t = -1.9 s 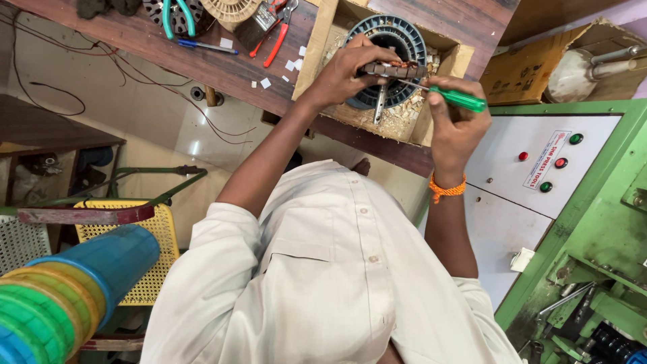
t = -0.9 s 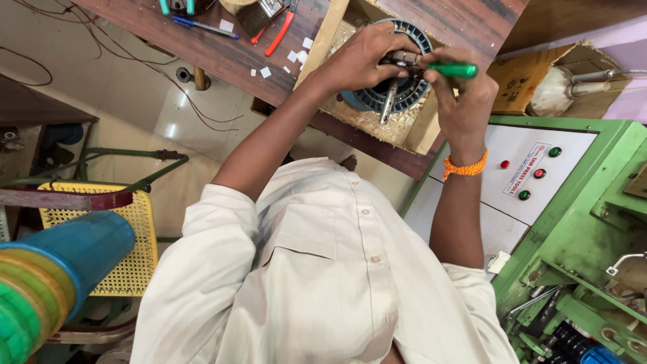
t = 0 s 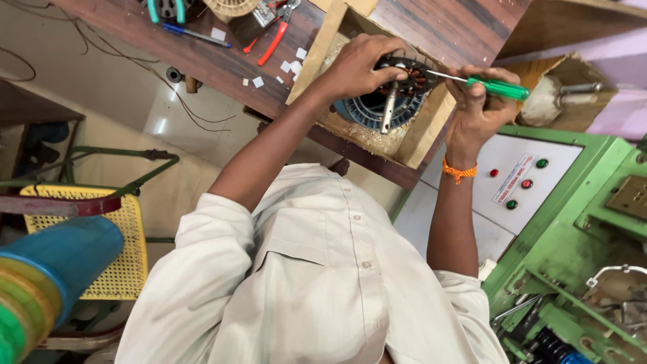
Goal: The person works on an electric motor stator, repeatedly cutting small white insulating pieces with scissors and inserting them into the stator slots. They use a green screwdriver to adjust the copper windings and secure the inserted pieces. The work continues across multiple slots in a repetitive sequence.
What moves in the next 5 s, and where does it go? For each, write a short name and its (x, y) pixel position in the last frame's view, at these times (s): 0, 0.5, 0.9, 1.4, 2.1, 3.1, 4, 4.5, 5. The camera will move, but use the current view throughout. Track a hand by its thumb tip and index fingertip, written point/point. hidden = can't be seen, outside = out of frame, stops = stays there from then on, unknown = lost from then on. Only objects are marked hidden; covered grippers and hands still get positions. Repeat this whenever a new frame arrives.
motor stator with copper windings and shaft: (402, 74) (400, 76) (399, 80) (395, 98) (399, 89) (392, 78) stops
green-handled screwdriver: (479, 83) (456, 88) (464, 102) (447, 119) (477, 52) hidden hidden hidden hidden
steel scissors: hidden hidden hidden hidden hidden hidden hidden (410, 132) (408, 180)
small white insulating piece: hidden hidden hidden hidden hidden hidden hidden (228, 35) (347, 113)
left hand: (405, 76)/(405, 52) (401, 83)/(407, 60) (397, 82)/(405, 60) (367, 103)/(393, 87) (372, 94)/(399, 72) (287, 66)/(281, 42) (242, 110)/(250, 105) (226, 34)/(225, 28) (341, 110)/(343, 103)
right hand: (477, 82)/(487, 74) (445, 85)/(454, 73) (452, 98)/(462, 89) (432, 121)/(442, 122) (396, 100)/(410, 70) (445, 120)/(453, 109) (423, 157)/(424, 158) (407, 141)/(417, 135) (387, 191)/(399, 180)

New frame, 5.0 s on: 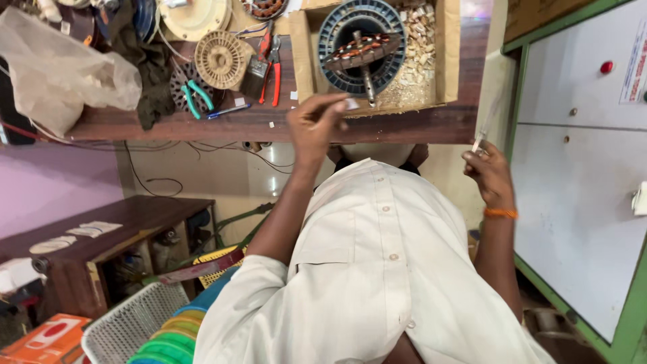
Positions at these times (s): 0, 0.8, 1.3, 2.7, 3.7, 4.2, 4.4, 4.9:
steel scissors: (482, 131) (461, 98) (420, 119) (494, 64) (399, 105) (404, 102) (409, 107) hidden
small white insulating piece: (351, 104) (394, 77) (403, 90) (383, 70) (383, 78) (387, 76) (387, 76) (346, 85)
left hand: (342, 105)/(343, 97) (389, 75)/(392, 68) (400, 84)/(400, 80) (373, 70)/(376, 66) (377, 73)/(383, 74) (384, 69)/(389, 73) (380, 69)/(384, 71) (344, 86)/(339, 83)
right hand: (461, 153)/(473, 135) (442, 130)/(429, 110) (418, 177)/(402, 143) (458, 112)/(455, 99) (397, 170)/(396, 151) (401, 165)/(401, 149) (410, 160)/(407, 148) (471, 89)/(469, 71)

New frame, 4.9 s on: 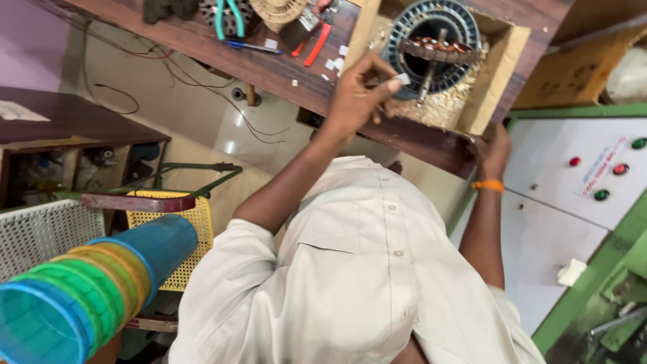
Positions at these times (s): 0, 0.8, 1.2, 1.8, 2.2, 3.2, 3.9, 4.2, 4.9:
small white insulating piece: (402, 80) (411, 115) (431, 110) (431, 96) (435, 82) (429, 112) (434, 103) (429, 110) (420, 123)
left hand: (400, 80)/(395, 75) (406, 114)/(406, 110) (424, 108)/(425, 108) (424, 97)/(423, 91) (434, 93)/(434, 77) (422, 111)/(422, 108) (429, 107)/(429, 102) (424, 104)/(429, 93) (414, 131)/(422, 116)
right hand: (477, 135)/(482, 119) (415, 117)/(419, 110) (433, 113)/(441, 114) (434, 95)/(439, 91) (445, 81)/(445, 82) (430, 112)/(441, 113) (441, 105)/(440, 98) (431, 102)/(430, 98) (427, 118)/(430, 118)

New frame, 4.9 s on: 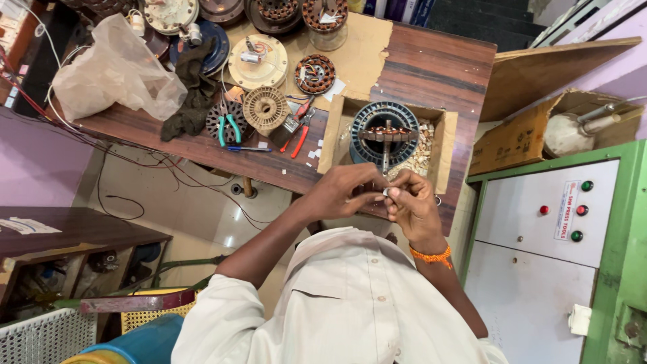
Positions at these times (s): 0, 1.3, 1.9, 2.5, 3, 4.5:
motor stator with copper windings and shaft: (388, 134) (390, 135) (390, 125) (395, 129) (394, 126) (406, 142)
small white insulating piece: (386, 192) (453, 170) (437, 150) (422, 131) (405, 131) (414, 146)
left hand: (381, 198)/(385, 186) (389, 143)/(387, 105) (391, 136)/(395, 106) (396, 134)/(400, 115) (398, 136)/(405, 117) (406, 152)/(408, 137)
right hand: (393, 188)/(396, 188) (459, 167)/(463, 170) (402, 136)/(406, 136) (420, 129)/(425, 128) (414, 131)/(412, 128) (418, 144)/(422, 143)

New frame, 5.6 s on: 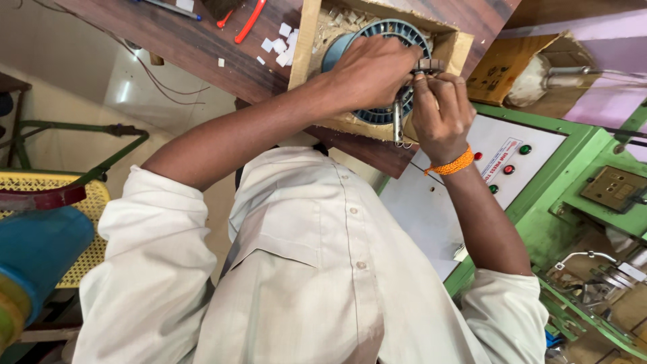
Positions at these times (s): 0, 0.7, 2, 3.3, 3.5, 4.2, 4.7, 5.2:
motor stator with copper windings and shaft: (414, 68) (413, 54) (390, 88) (391, 83) (392, 79) (391, 88) stops
left hand: (402, 79)/(405, 63) (407, 70)/(406, 54) (391, 100)/(387, 69) (385, 92)/(393, 68) (385, 89)/(390, 66) (389, 98)/(394, 70) (390, 100)/(387, 76) (386, 106)/(385, 72)
right hand: (418, 79)/(419, 73) (426, 75)/(420, 63) (387, 96)/(407, 72) (404, 106)/(399, 96) (405, 111)/(397, 92) (397, 101)/(413, 77) (397, 102)/(405, 88) (407, 106)/(433, 81)

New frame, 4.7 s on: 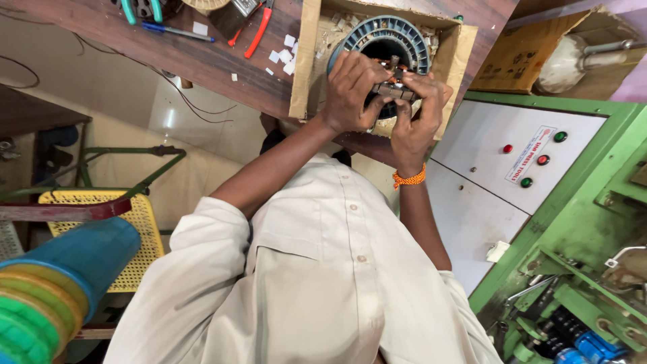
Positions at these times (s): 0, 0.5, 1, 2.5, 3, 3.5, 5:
left hand: (394, 96)/(387, 73) (390, 102)/(384, 69) (389, 90)/(386, 68) outside unknown
right hand: (400, 98)/(406, 83) (412, 100)/(436, 72) (405, 100)/(412, 73) (382, 145)/(373, 133) (205, 151)/(209, 153) (173, 138)/(176, 137) (351, 264)/(345, 256)

